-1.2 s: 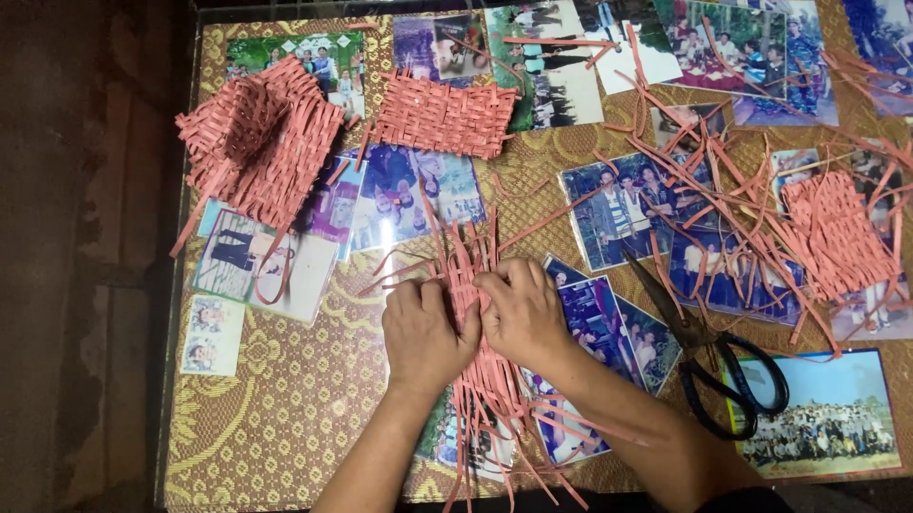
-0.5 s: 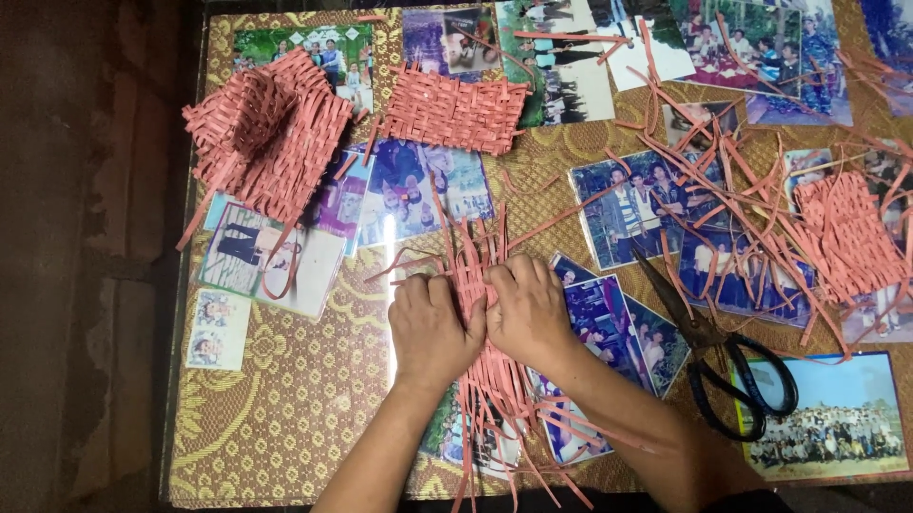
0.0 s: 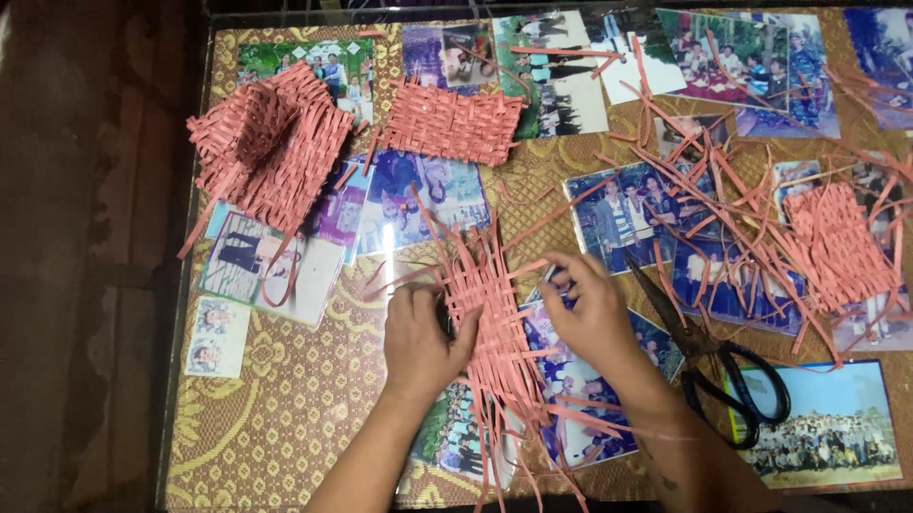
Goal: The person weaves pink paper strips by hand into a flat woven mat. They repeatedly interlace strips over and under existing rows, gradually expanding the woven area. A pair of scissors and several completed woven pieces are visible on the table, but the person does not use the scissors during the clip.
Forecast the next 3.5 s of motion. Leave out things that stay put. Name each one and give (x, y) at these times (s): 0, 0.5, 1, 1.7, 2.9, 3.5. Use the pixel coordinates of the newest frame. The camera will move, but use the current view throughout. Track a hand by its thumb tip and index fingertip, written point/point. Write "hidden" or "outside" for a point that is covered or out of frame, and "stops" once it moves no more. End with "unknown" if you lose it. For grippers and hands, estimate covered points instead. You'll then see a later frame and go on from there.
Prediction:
unfinished pink woven mat with loose strips: (489, 325) (500, 328) (488, 364) (488, 372) (497, 383) (522, 420)
left hand: (479, 314)/(441, 297) (482, 322)/(466, 306) (487, 338)/(489, 319) (491, 349)/(494, 333) (512, 369)/(515, 351) (463, 367)/(415, 332)
right hand: (544, 292)/(544, 260) (559, 276)/(558, 259) (540, 309)/(528, 314) (540, 314)/(552, 279) (511, 368)/(511, 350) (582, 503)/(568, 498)

